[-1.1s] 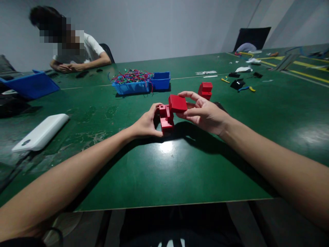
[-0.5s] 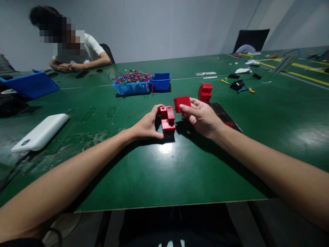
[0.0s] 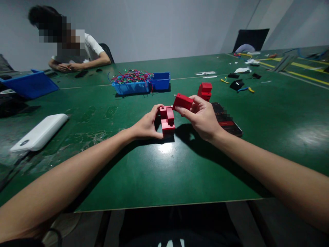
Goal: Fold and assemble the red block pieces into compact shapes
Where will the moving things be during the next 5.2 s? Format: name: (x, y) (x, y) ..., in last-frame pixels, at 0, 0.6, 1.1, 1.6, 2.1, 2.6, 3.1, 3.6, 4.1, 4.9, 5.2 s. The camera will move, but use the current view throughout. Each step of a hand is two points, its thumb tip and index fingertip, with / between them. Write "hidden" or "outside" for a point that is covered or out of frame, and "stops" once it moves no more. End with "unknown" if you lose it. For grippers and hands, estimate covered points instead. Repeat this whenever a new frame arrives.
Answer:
red stepped block housing: (168, 120) (168, 120) (166, 119) (168, 122) (171, 125) stops
flat red block piece: (183, 102) (185, 104) (179, 107) (171, 121) (173, 115) stops
right hand: (174, 110)/(183, 105) (178, 109)/(186, 107) (174, 113)/(171, 91) (164, 133)/(158, 103) (167, 128)/(165, 101) (166, 127)/(170, 93) (166, 136)/(191, 73) (179, 125)/(171, 118) (173, 125)/(195, 78) (172, 126)/(165, 99) (170, 133)/(167, 95)

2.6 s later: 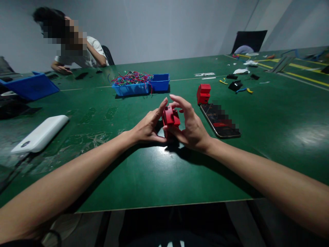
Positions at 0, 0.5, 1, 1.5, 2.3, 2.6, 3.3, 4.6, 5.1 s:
left hand: (169, 143)/(169, 99) (169, 146)/(170, 100) (170, 146)/(169, 99) (170, 146)/(169, 100) (170, 143)/(167, 98) (170, 143)/(168, 98) (168, 142)/(174, 109) (168, 141)/(171, 117) (168, 140)/(170, 118)
right hand: (165, 128)/(168, 96) (164, 137)/(187, 77) (177, 127)/(169, 119) (171, 126)/(190, 83) (171, 128)/(163, 102) (169, 134)/(165, 98) (165, 134)/(157, 109) (168, 123)/(158, 109) (168, 124)/(159, 111)

